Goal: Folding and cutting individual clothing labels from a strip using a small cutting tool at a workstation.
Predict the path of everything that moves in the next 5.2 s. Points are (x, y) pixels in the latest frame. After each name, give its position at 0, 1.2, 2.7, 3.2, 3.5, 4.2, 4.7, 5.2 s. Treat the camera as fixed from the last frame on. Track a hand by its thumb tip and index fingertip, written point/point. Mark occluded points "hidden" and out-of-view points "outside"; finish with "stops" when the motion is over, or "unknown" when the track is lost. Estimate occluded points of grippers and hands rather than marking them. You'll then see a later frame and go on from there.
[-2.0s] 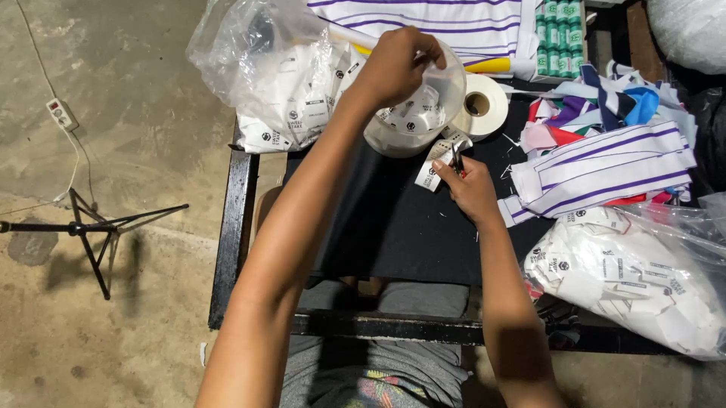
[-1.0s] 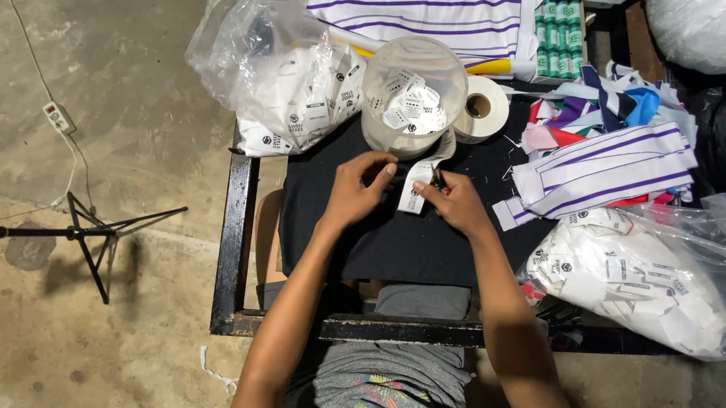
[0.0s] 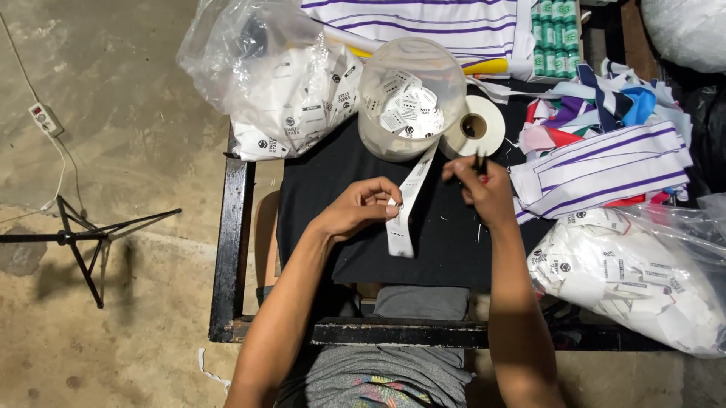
small thread snips: (481, 165) (416, 194) (410, 207) stops
white label strip trailing from a roll: (408, 195) (390, 196) (393, 196) stops
right hand: (454, 163)/(448, 166) (420, 195)/(406, 191) (412, 208)/(409, 215) (413, 209)/(408, 214) stops

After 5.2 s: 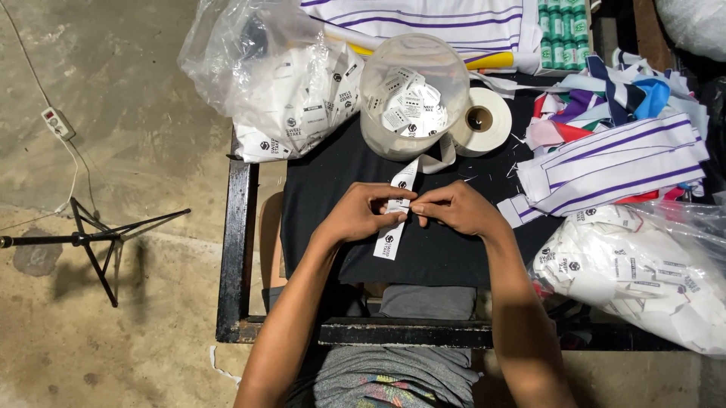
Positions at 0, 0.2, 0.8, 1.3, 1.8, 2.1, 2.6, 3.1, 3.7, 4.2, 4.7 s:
white label strip trailing from a roll: (399, 196) (400, 197) (400, 196) (401, 197) (399, 197) (400, 196) (401, 193) (401, 189) (402, 184) (402, 184) (407, 173)
right hand: (418, 209)/(407, 213) (416, 209)/(405, 210) (416, 209)/(405, 210) (416, 209)/(406, 213) (414, 210)/(402, 208) stops

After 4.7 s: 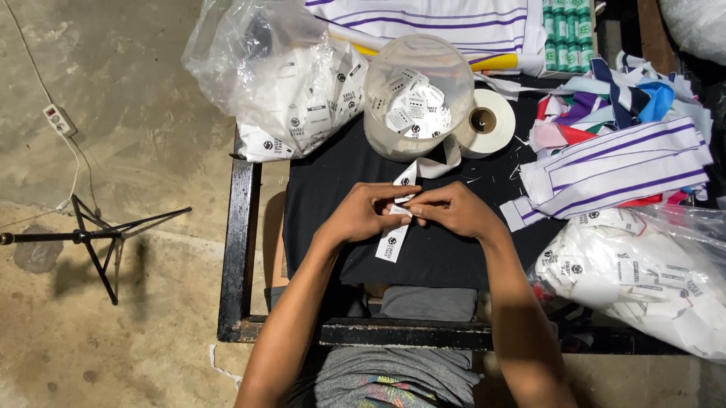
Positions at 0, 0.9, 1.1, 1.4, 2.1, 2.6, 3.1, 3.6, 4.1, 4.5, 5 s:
small thread snips: (408, 205) (442, 185) (448, 187) (421, 209) (434, 193) (424, 194) stops
white label strip trailing from a roll: (411, 173) (431, 173) stops
white printed clothing label: (392, 235) (404, 188) (406, 186) (394, 223) (386, 210) (384, 204) stops
left hand: (408, 223)/(420, 189) (383, 171)/(378, 159) (382, 177)/(386, 167) (405, 217)/(412, 189) (396, 210)/(402, 201) (395, 194)/(405, 188) (399, 192)/(404, 191) stops
right hand: (413, 209)/(402, 207) (416, 199)/(416, 191) (424, 193)/(423, 187) (403, 218)/(397, 214) (412, 196)/(411, 187) (414, 193)/(401, 179) (412, 199)/(405, 187) stops

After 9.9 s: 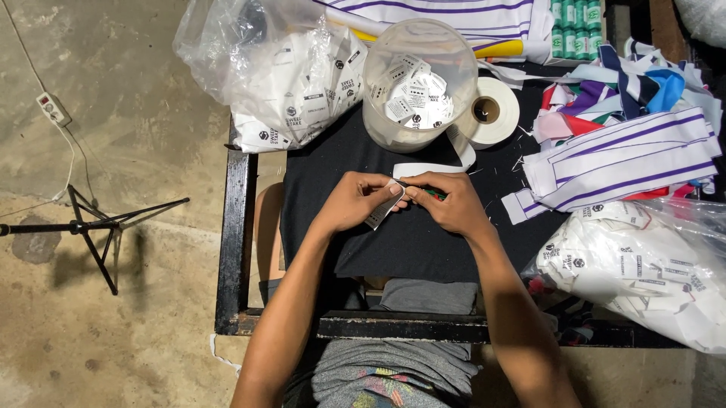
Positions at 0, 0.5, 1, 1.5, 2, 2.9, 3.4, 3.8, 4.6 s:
small thread snips: (422, 188) (422, 188) (423, 188) (426, 183) (436, 183) (438, 182) (430, 185) (433, 183) (427, 182)
white printed clothing label: (385, 204) (384, 205) (385, 205) (385, 204) (390, 196) (391, 206) (391, 208) (393, 200) (396, 189)
left hand: (404, 189)/(411, 188) (403, 190)/(412, 192) (403, 189)/(412, 190) (401, 186)/(411, 187) (402, 183)/(406, 174) (398, 197)/(404, 195) (400, 206)/(402, 208) (397, 193)/(403, 194) (406, 179)/(412, 174)
right hand: (407, 188)/(399, 179) (406, 188)/(399, 180) (407, 188)/(400, 180) (411, 179)/(403, 169) (410, 190)/(412, 164) (414, 183)/(414, 186) (412, 182)/(409, 184) (413, 187)/(415, 192) (411, 179)/(406, 170)

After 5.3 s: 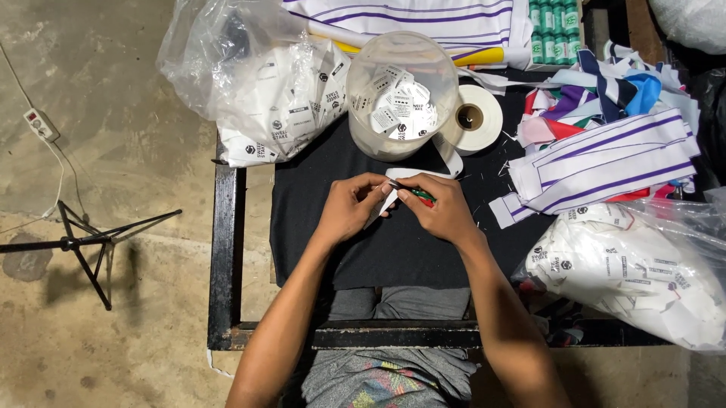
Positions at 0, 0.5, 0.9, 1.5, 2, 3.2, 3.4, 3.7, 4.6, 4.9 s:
small thread snips: (412, 192) (411, 192) (411, 190) (422, 187) (430, 185) (410, 187) (408, 184) (407, 188) (412, 192) (411, 210)
white label strip trailing from a roll: (431, 172) (431, 172) (431, 172) (431, 172) (431, 172) (435, 169) (439, 172) (436, 180) (409, 198) (394, 198)
white printed clothing label: (383, 202) (384, 205) (382, 205) (387, 200) (391, 198) hidden hidden (419, 99) (404, 115) (404, 115)
left hand: (390, 186)/(397, 182) (390, 189)/(394, 184) (389, 189)/(394, 185) (388, 188)/(395, 183) (396, 197)/(397, 188) (392, 95)/(400, 99) (394, 105)/(403, 102) (409, 95)/(413, 90) (377, 176)/(384, 173) (371, 174)/(388, 168)
right hand: (397, 189)/(393, 182) (396, 188)/(391, 182) (396, 187)/(391, 183) (406, 182)/(401, 177) (405, 186)/(406, 188) (392, 199)/(400, 169) (405, 190)/(413, 195) (406, 193)/(414, 198) (412, 190)/(405, 178) (402, 195)/(392, 192)

